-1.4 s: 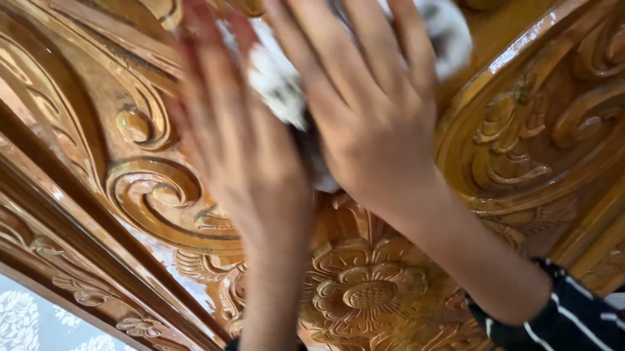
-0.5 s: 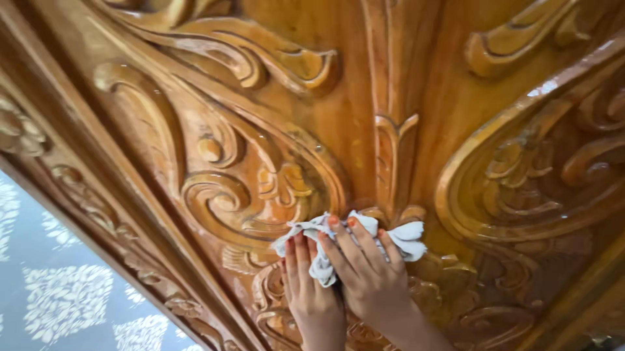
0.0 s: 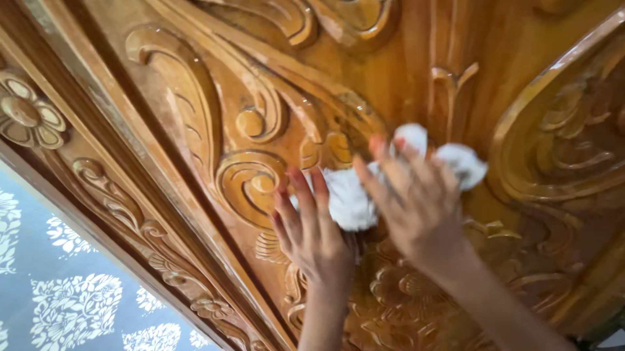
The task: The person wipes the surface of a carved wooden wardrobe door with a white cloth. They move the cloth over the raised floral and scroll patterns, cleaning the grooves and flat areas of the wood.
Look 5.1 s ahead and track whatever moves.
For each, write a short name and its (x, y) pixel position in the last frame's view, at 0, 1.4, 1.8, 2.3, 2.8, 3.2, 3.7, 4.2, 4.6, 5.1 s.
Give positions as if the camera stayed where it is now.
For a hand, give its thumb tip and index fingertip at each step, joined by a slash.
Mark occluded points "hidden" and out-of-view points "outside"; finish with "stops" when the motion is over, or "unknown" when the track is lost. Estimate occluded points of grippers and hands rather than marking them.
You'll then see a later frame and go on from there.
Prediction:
white cloth: (376, 185) (331, 300) (362, 257) (383, 309) (414, 295) (445, 269) (439, 317) (444, 293) (396, 308) (414, 335)
left hand: (307, 200)/(307, 167) (307, 299)/(286, 289) (342, 268)/(339, 247) (378, 311)/(382, 301) (419, 298)/(426, 281) (462, 268)/(472, 256) (459, 321)/(467, 310) (427, 302)/(435, 289) (390, 319)/(386, 291) (401, 334)/(411, 317)
right hand: (385, 180)/(358, 162) (320, 316)/(314, 301) (354, 252)/(364, 219) (394, 314)/(394, 290) (418, 282)/(449, 260) (453, 244)/(499, 228) (446, 314)/(466, 305) (433, 275)/(474, 254) (400, 290)/(430, 270) (397, 321)/(427, 302)

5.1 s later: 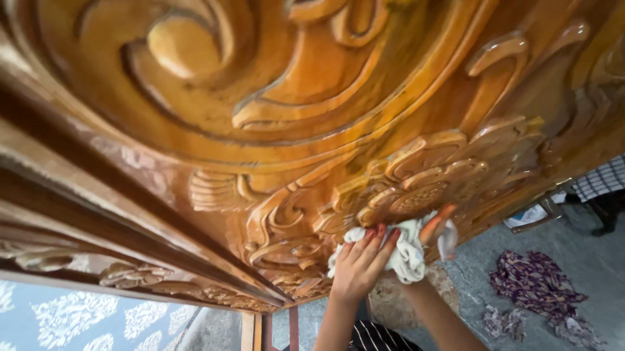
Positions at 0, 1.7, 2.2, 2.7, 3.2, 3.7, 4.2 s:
white cloth: (398, 249) outside outside (190, 251) outside outside (55, 168)
left hand: (381, 249)/(393, 231) outside outside (195, 253)/(159, 247) outside (0, 147)/outside (76, 172)/(13, 148)

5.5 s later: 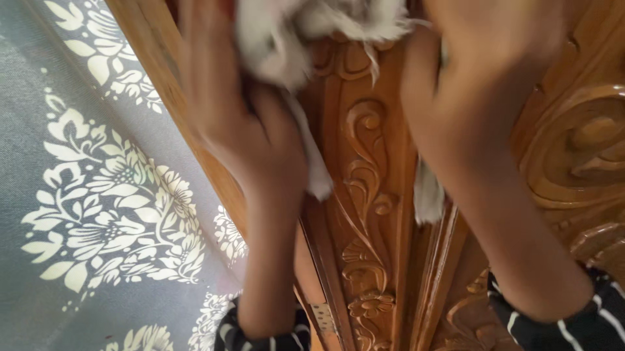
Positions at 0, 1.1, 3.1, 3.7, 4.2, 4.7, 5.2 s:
white cloth: (312, 34) (373, 313) (423, 185) (440, 323) (450, 347) outside outside
left hand: (239, 68)/(224, 10) (349, 322)/(311, 296) (395, 202)/(392, 163) (425, 339)/(420, 319) outside/(424, 334) (553, 266)/(549, 251) outside
right hand: (433, 9)/(430, 13) (399, 343)/(410, 309) unknown

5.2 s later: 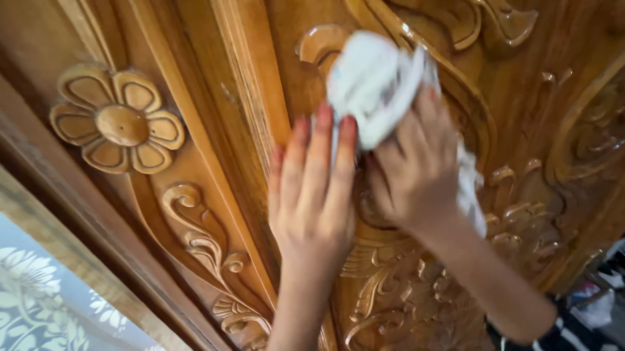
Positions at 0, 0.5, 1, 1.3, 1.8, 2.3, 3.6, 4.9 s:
white cloth: (383, 98) (431, 83) (477, 25) (498, 117) (572, 80) (586, 181) (620, 133) outside
left hand: (343, 156)/(346, 119) (404, 134)/(405, 88) (462, 54)/outside (486, 144)/(496, 107) (565, 102)/(579, 59) (579, 83)/(585, 60) (579, 158)/(590, 128) outside
right hand: (368, 150)/(370, 115) (403, 152)/(414, 112) (471, 68)/(478, 9) (488, 150)/(506, 110) (564, 88)/(582, 45) unknown

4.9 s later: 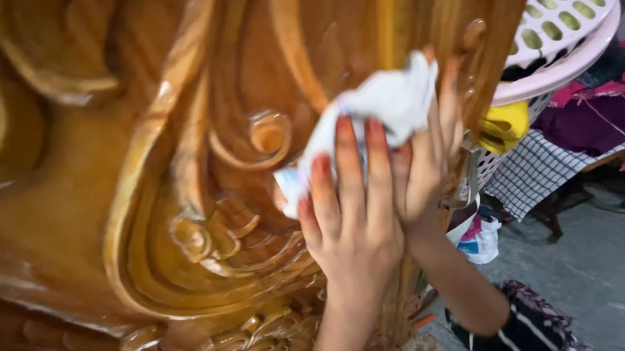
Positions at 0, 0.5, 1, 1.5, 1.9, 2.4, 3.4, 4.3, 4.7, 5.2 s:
white cloth: (366, 117) (369, 79) (390, 146) (457, 99) (437, 137) (479, 162) (491, 168) (435, 205) (394, 240) (384, 297)
left hand: (386, 163)/(364, 122) (407, 98)/(404, 41) (425, 168)/(420, 122) (487, 29)/outside (479, 151)/(481, 109) (488, 184)/(468, 158) (469, 187)/(464, 172) (414, 252)/(401, 244) (388, 270)/(381, 253) (397, 313)/(387, 294)
right hand: (401, 138)/(414, 83) (404, 60)/(413, 16) (406, 153)/(420, 120) (480, 9)/outside (485, 98)/(490, 69) (483, 174)/(490, 148) (484, 174)/(499, 147) (436, 232)/(453, 203) (390, 226)/(402, 207) (409, 292)/(407, 283)

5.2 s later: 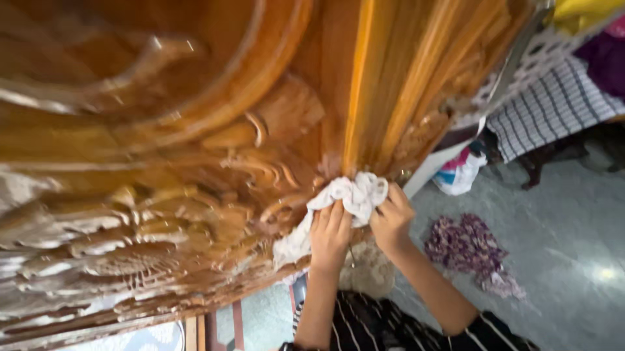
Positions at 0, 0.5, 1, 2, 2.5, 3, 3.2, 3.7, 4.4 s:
white cloth: (342, 200) (383, 189) (393, 191) (379, 179) (339, 152) (336, 160) (313, 102) (283, 139) (183, 181)
left hand: (351, 218)/(346, 197) (378, 213)/(380, 189) (390, 213)/(392, 196) (372, 209)/(373, 193) (329, 169)/(317, 148) (317, 170)/(296, 145) (268, 115)/(219, 64) (268, 124)/(205, 74) (130, 222)/(96, 203)
right hand: (371, 200)/(372, 190) (429, 194)/(430, 183) (402, 184)/(431, 166) (411, 167)/(420, 153) (334, 148)/(365, 110) (328, 166)/(349, 129) (316, 83)/outside (268, 121)/(294, 28) (233, 172)/(221, 148)

